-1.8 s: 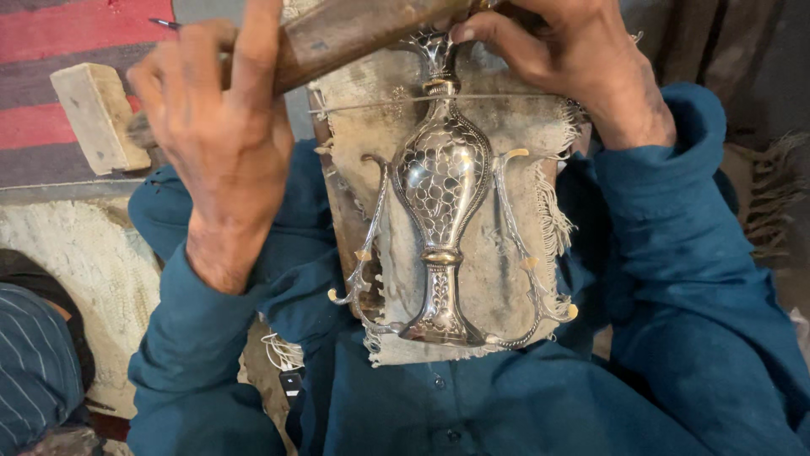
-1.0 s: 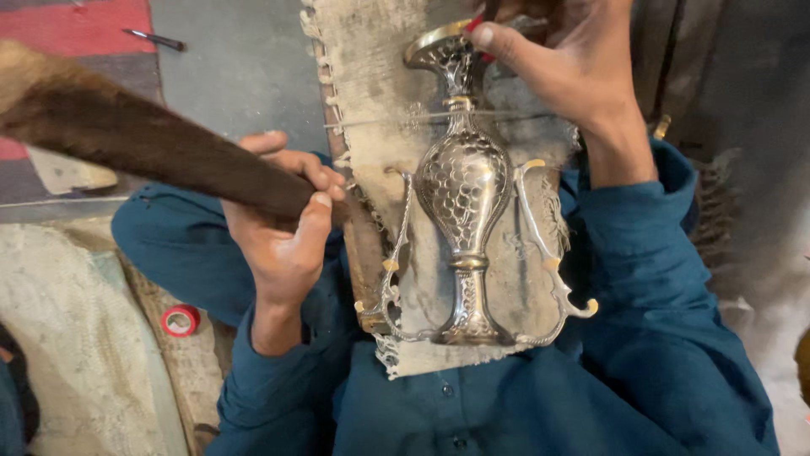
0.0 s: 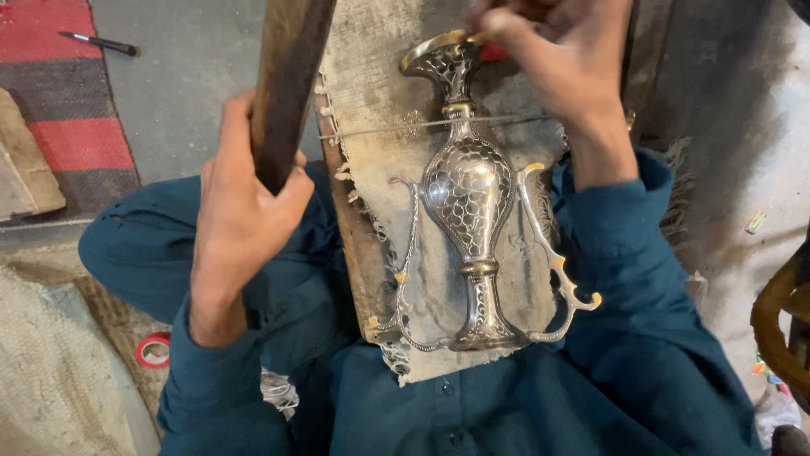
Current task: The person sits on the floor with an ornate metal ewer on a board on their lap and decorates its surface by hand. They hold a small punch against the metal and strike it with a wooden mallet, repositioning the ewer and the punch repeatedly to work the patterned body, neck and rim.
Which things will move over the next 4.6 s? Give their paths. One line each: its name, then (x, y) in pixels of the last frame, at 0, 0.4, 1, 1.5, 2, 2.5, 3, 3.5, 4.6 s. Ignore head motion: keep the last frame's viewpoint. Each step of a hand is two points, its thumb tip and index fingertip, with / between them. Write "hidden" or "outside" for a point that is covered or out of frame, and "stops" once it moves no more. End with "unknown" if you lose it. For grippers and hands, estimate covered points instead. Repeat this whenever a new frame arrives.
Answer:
ornate two-handled metal ewer: (468, 190) (468, 190) (468, 190) (468, 190) (468, 190) (468, 190) (470, 190) (468, 184) (406, 198)
wooden stick mallet: (289, 82) (300, 225) (324, 263) (323, 259) (324, 260) (345, 341) stops
metal punch tool with red tape: (491, 41) (551, 358) (643, 415) (566, 75) (544, 40) (590, 100) (631, 155) (670, 206) hidden
thin white cord: (449, 122) (449, 122) (449, 122) (449, 122) (449, 122) (457, 97) (469, 95) (597, 156) (462, 279)
left hand: (297, 165)/(264, 96) (295, 270)/(288, 234) (314, 311)/(308, 264) (316, 309)/(307, 255) (314, 309)/(298, 248) (401, 89)/(403, 36) (497, 7)/outside (493, 34)/(479, 16) (252, 221)/(240, 204)
right hand: (502, 27)/outside (548, 424)/(529, 380) (653, 430)/(639, 410) (572, 65)/(607, 17) (545, 23)/outside (499, 123)/(518, 68) (511, 88)/(515, 38) (691, 122)/(677, 142) (499, 318)/(502, 276)

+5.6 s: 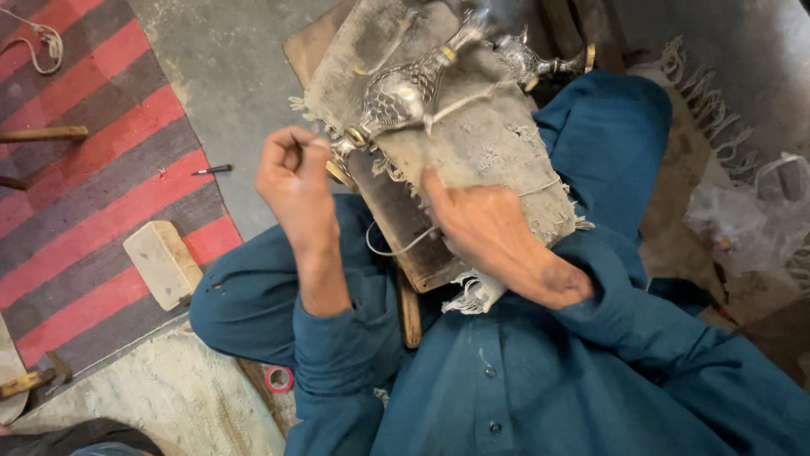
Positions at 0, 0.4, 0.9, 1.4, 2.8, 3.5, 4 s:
ornate two-handled metal ewer: (399, 99) (388, 49) (453, 141) (458, 137) (447, 150) stops
frayed beige cloth: (481, 152) (481, 152) (481, 152) (421, 189) (425, 209) stops
thin white cord: (405, 247) (395, 260) (513, 289) (504, 300) (499, 312) stops
left hand: (318, 144)/(311, 141) (303, 125)/(298, 121) (462, 264)/(449, 233) (351, 54)/(332, 47) (321, 100)/(316, 92) (348, 112)/(332, 104) (337, 115)/(331, 118)
right hand: (449, 220)/(435, 176) (408, 241)/(410, 197) (494, 283)/(493, 211) (520, 251)/(489, 224) (515, 275)/(490, 230) (515, 266)/(490, 230) (513, 264)/(489, 229)

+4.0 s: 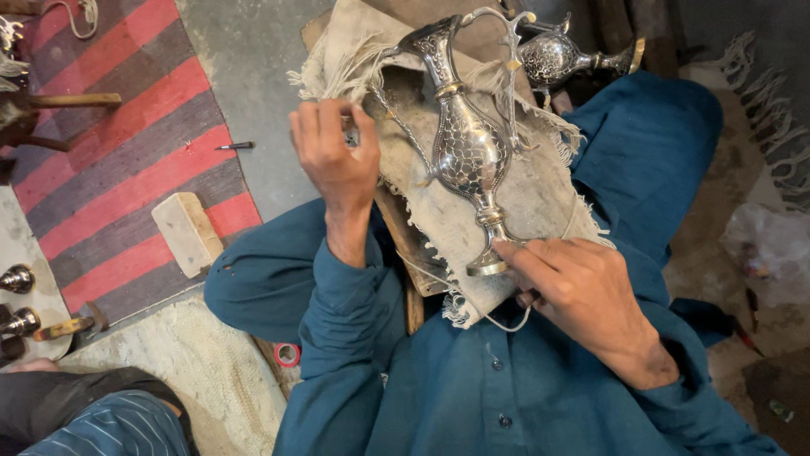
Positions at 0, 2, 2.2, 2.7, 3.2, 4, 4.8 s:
wooden stick mallet: (414, 305) (414, 305) (414, 305) (414, 305) (414, 305) hidden (329, 236)
frayed beige cloth: (443, 209) (441, 196) (441, 247) stops
thin white cord: (504, 328) (496, 305) (553, 286) (461, 207) (437, 203) (408, 199) (408, 199)
left hand: (352, 109)/(346, 112) (357, 135)/(352, 110) (492, 328)/(489, 283) (425, 256)/(421, 229) (490, 283)/(504, 240) (423, 257)/(423, 245) (357, 276)/(332, 257)
right hand: (522, 283)/(499, 245) (527, 282)/(526, 241) (570, 273)/(586, 231) (531, 91)/(530, 80) unknown

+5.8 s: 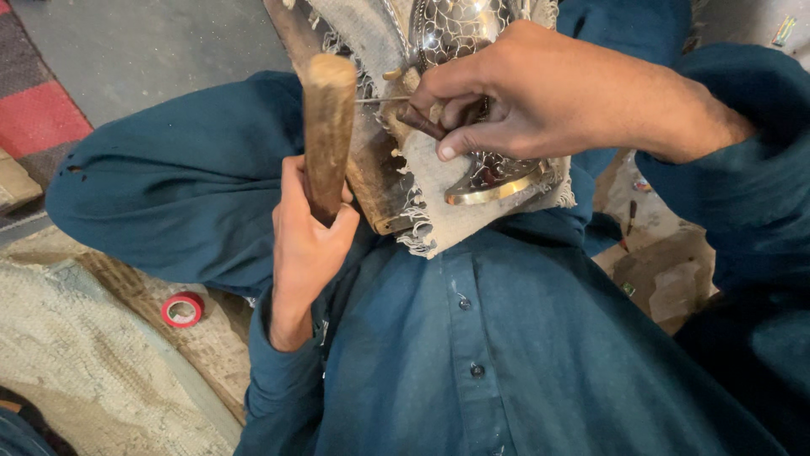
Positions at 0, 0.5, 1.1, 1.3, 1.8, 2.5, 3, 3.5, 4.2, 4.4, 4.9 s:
wooden stick mallet: (327, 142) (352, 146) (344, 148) (305, 143) (295, 146) (324, 145) (350, 140) (310, 137) (304, 145) (266, 146) (155, 247)
metal punch tool with red tape: (424, 123) (424, 122) (421, 123) (418, 123) (424, 123) (419, 126) (426, 128) (422, 122) (421, 130) (419, 131) (472, 89)
left hand: (348, 197)/(326, 167) (352, 203)/(321, 130) (345, 193)/(314, 132) (341, 193)/(313, 134) (335, 193)/(303, 154) (346, 193)/(308, 133) (328, 186)/(298, 128) (326, 188)/(298, 137) (325, 187)/(289, 127) (316, 180)/(291, 137) (319, 212)/(245, 168)
right hand: (451, 151)/(432, 111) (450, 150)/(428, 114) (446, 153)/(430, 117) (445, 153)/(428, 120) (448, 149)/(418, 112) (451, 152)/(422, 116) (451, 152)/(427, 117) (451, 151)/(417, 111) (447, 157)/(411, 116) (450, 156)/(412, 118) (493, 118)/(466, 63)

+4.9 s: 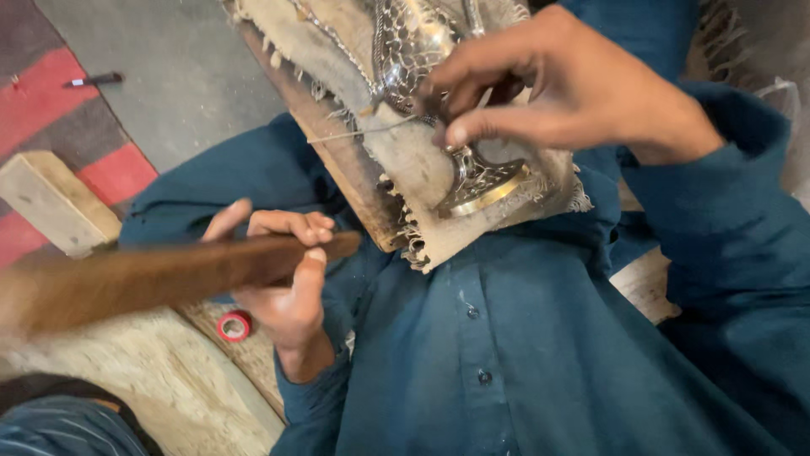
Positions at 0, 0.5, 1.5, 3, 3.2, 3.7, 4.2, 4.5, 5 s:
wooden stick mallet: (171, 276) (269, 174) (337, 109) (323, 110) (319, 108) (146, 188) (266, 143) (312, 124) (305, 113)
metal punch tool with red tape: (437, 111) (435, 121) (433, 109) (441, 109) (442, 107) (459, 102) (430, 104) stops
left hand: (319, 235)/(248, 204) (323, 219)/(291, 186) (311, 175)/(290, 97) (292, 150)/(267, 68) (276, 140)/(270, 60) (302, 199)/(247, 143) (312, 205)/(283, 158) (311, 190)/(285, 115) (307, 179)/(301, 92)
right hand: (460, 136)/(428, 89) (448, 147)/(422, 98) (449, 146)/(438, 96) (455, 138)/(430, 99) (456, 142)/(432, 99) (474, 135)/(453, 95) (448, 139)/(429, 88) (450, 136)/(429, 87) (448, 141)/(428, 95)

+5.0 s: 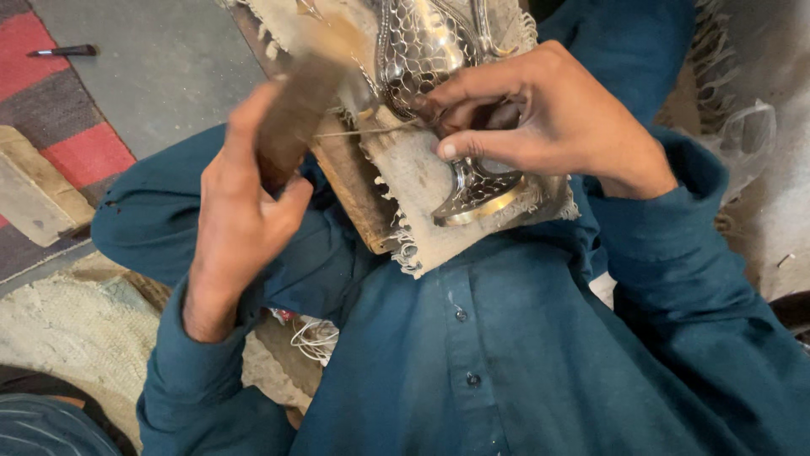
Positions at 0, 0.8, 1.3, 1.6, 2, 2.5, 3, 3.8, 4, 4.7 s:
wooden stick mallet: (301, 111) (293, 119) (327, 118) (308, 113) (291, 105) (328, 115) (327, 115) (301, 133) (321, 137) (341, 102)
metal punch tool with red tape: (433, 115) (433, 116) (431, 120) (428, 119) (429, 116) (433, 115) (434, 118) (450, 123) (451, 123) (458, 126)
left hand: (299, 178)/(299, 92) (297, 180)/(269, 118) (298, 171)/(269, 98) (298, 171)/(286, 100) (292, 165)/(291, 93) (294, 161)/(270, 84) (280, 161)/(275, 81) (324, 201)/(302, 152) (325, 207)/(315, 163) (329, 179)/(310, 95)
right hand: (447, 151)/(429, 103) (450, 155)/(433, 102) (447, 153)/(430, 100) (448, 152)/(430, 101) (446, 147)/(429, 98) (447, 147)/(428, 99) (453, 146)/(433, 99) (452, 162)/(445, 109) (448, 154)/(443, 103) (453, 158)/(447, 110)

